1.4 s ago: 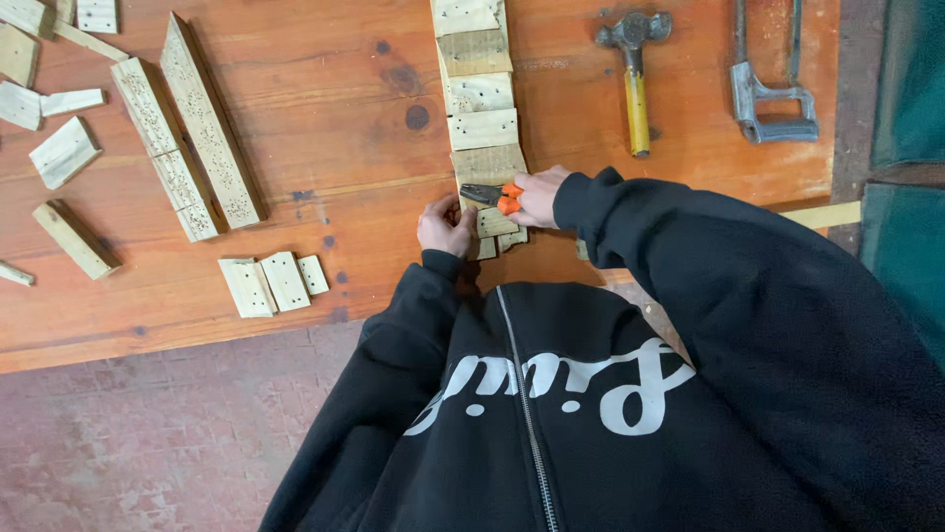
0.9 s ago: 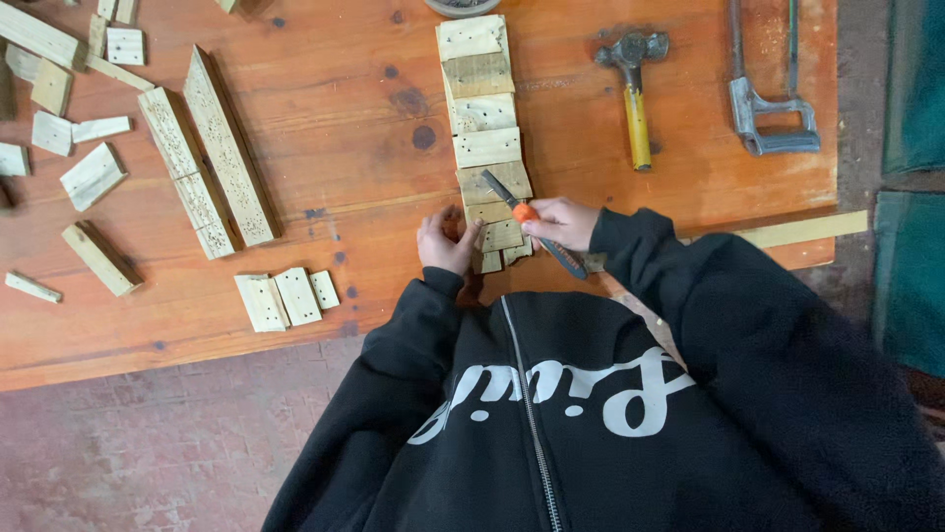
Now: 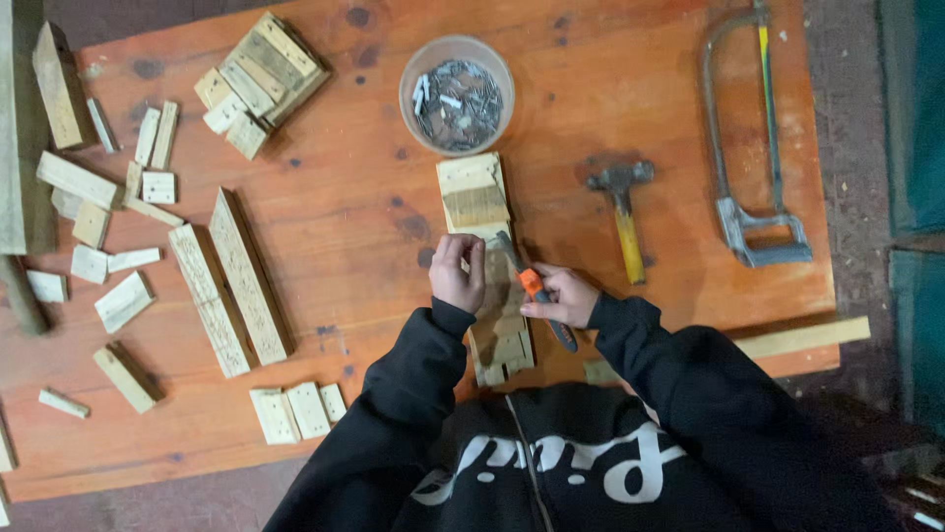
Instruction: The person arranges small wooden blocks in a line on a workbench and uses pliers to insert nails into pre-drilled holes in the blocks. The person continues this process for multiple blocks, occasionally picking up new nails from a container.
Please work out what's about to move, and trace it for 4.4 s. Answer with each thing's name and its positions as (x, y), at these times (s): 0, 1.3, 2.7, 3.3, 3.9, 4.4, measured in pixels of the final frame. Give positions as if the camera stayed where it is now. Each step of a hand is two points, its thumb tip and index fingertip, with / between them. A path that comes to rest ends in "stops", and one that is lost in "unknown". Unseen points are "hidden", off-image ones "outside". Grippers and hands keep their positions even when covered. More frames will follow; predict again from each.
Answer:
orange-handled pliers: (530, 282) (557, 278) (540, 297) stops
left hand: (473, 241)/(478, 248) (453, 257)/(443, 249) (500, 302)/(457, 279) stops
right hand: (523, 311)/(539, 309) (554, 303)/(573, 298) (557, 311)/(565, 306) (558, 318)/(565, 303) (556, 314)/(562, 299) (554, 309)/(560, 302)

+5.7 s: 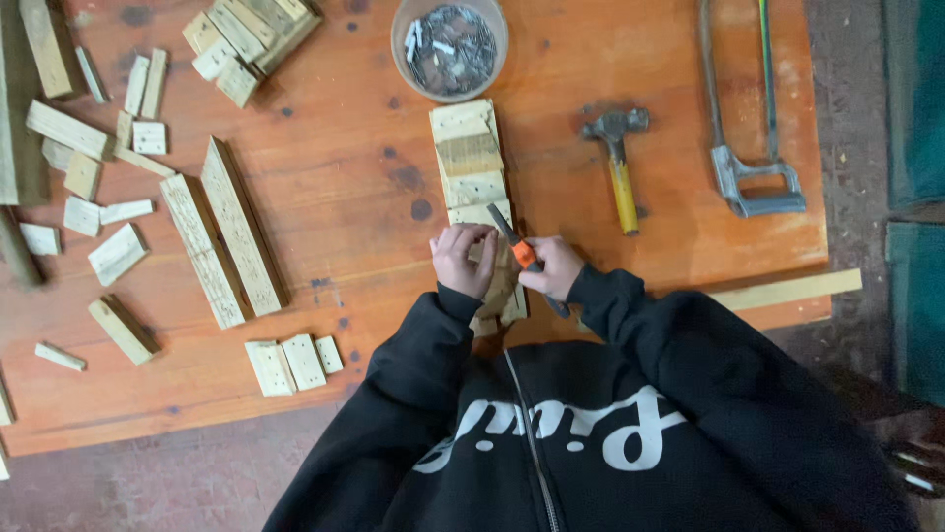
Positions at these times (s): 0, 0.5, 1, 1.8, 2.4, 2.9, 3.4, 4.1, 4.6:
orange-handled pliers: (523, 254) (525, 217) (526, 185) (526, 220) (501, 259) (496, 254) stops
left hand: (492, 232)/(493, 234) (478, 166)/(478, 173) (442, 99)/(438, 109) (420, 211)/(417, 216) (474, 263)/(457, 259) stops
right hand: (523, 277)/(535, 277) (525, 239)/(546, 241) (523, 206)/(528, 210) (523, 242)/(543, 245) (500, 283)/(523, 268) (496, 277)/(518, 262) (493, 278)/(517, 264) (496, 279)/(521, 266) (504, 274)/(525, 261)

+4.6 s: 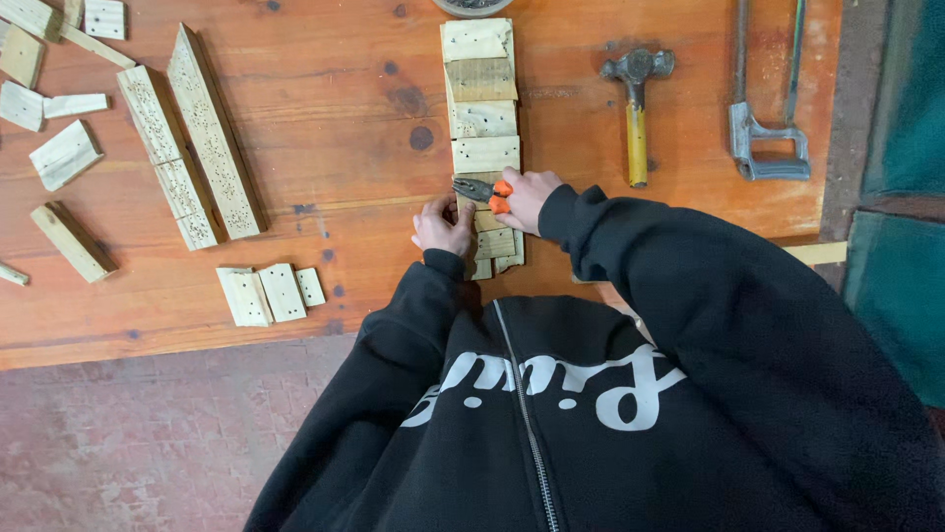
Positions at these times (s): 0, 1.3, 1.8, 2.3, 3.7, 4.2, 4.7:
orange-handled pliers: (498, 195) (511, 202) (517, 188) (550, 161) (550, 174) (542, 166) (537, 160)
left hand: (473, 206)/(459, 201) (468, 195)/(446, 182) (485, 148)/(486, 159) (452, 42)/(453, 53) (478, 159)/(442, 143) (494, 156)/(452, 149) (494, 155)/(452, 148)
right hand: (504, 219)/(527, 207) (504, 221)/(528, 226) (512, 208)/(531, 218) (542, 182)/(569, 187) (545, 194)/(571, 198) (541, 192)/(562, 191) (541, 183)/(557, 177)

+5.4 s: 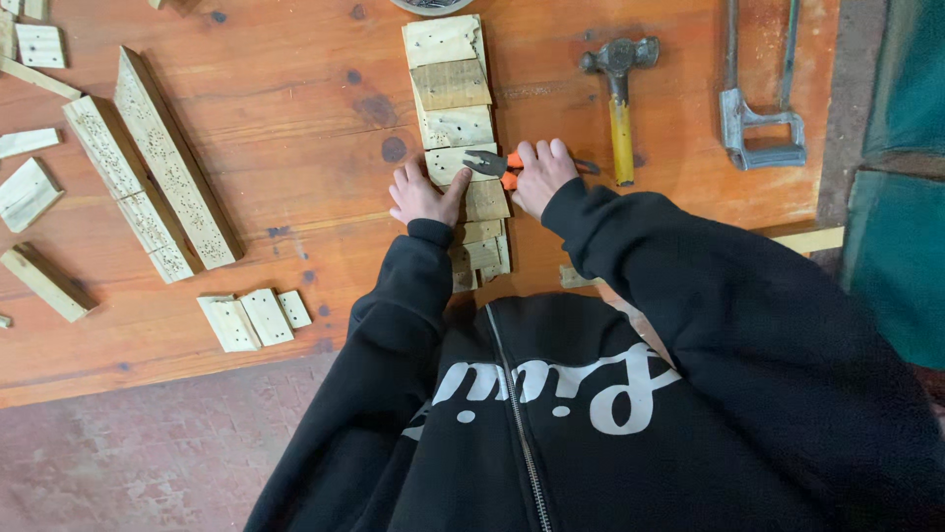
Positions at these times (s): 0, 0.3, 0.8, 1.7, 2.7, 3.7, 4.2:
orange-handled pliers: (509, 170) (511, 168) (511, 168) (510, 168) (510, 185) (534, 160) (539, 138)
left hand: (469, 174)/(423, 163) (469, 173)/(423, 163) (470, 172)/(421, 161) (467, 172)/(420, 162) (463, 170)/(405, 149) (421, 57)/(421, 68) (423, 19)/(419, 16)
right hand: (519, 188)/(535, 180) (516, 191)/(531, 176) (521, 190)/(534, 175) (520, 194)/(533, 177) (506, 211)/(521, 213) (531, 187)/(545, 183) (533, 166)/(548, 166)

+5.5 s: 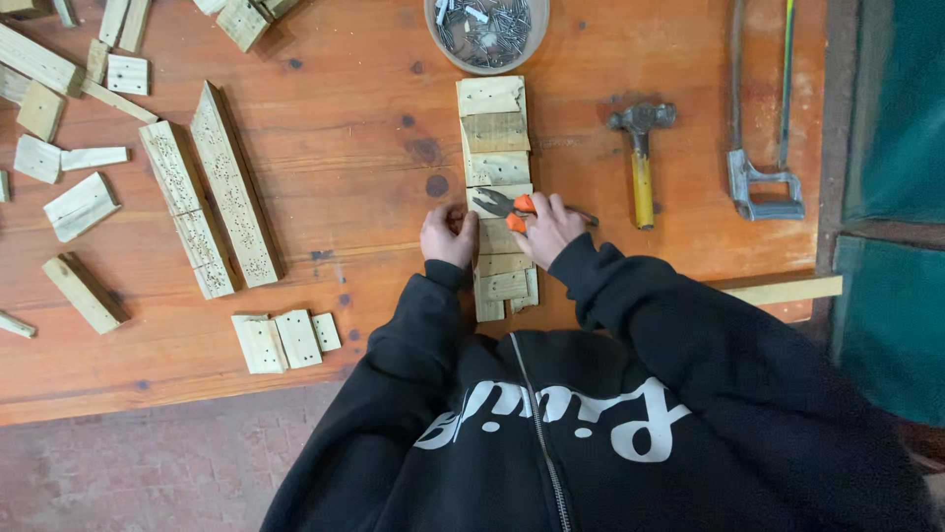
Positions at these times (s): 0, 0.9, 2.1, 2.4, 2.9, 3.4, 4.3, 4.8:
orange-handled pliers: (518, 213) (503, 218) (508, 213) (514, 209) (539, 223) (536, 231) (552, 188) (545, 177)
left hand: (474, 212)/(461, 212) (475, 215)/(465, 213) (474, 214)/(465, 214) (475, 214)/(464, 213) (474, 208)/(465, 202) (505, 203)/(505, 205) (475, 74)/(476, 74) (478, 79)/(476, 68)
right hand: (515, 236)/(535, 227) (497, 242)/(524, 231) (501, 234)/(526, 226) (507, 228)/(529, 231) (532, 236)/(553, 247) (527, 246)/(550, 256) (545, 206)/(568, 214) (543, 197)/(564, 201)

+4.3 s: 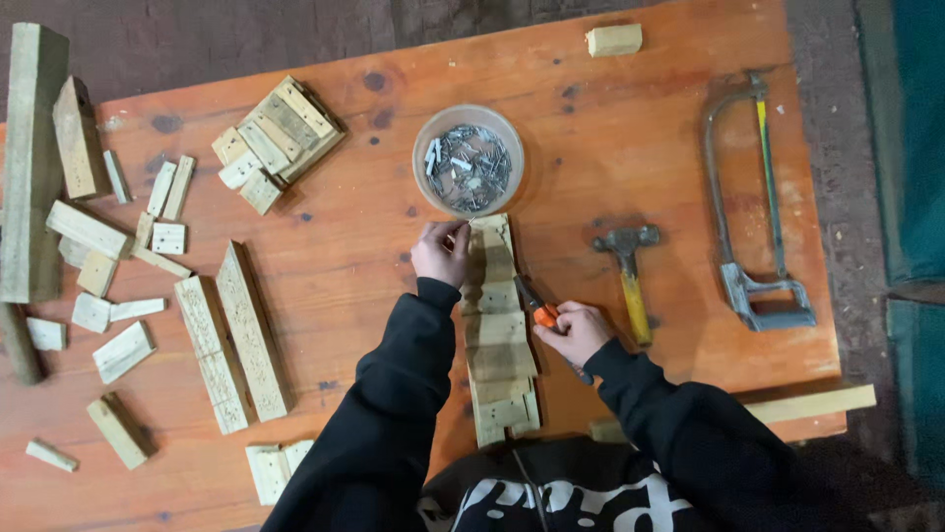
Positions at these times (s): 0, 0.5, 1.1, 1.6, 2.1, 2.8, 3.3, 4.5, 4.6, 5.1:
orange-handled pliers: (545, 315) (538, 304) (557, 327) (529, 312) (525, 312) (530, 306) (530, 300) stops
left hand: (460, 225)/(462, 224) (467, 222)/(464, 213) (487, 306)/(453, 287) (490, 305)/(452, 282) (490, 307)/(454, 281) (489, 308)/(452, 285) (489, 309)/(455, 285) stops
right hand: (539, 333)/(564, 339) (537, 324)/(559, 327) (549, 351)/(566, 347) (522, 335)/(550, 328) (517, 333)/(545, 325) (533, 326)/(553, 320) (545, 320)/(554, 312) (541, 311)/(550, 307) stops

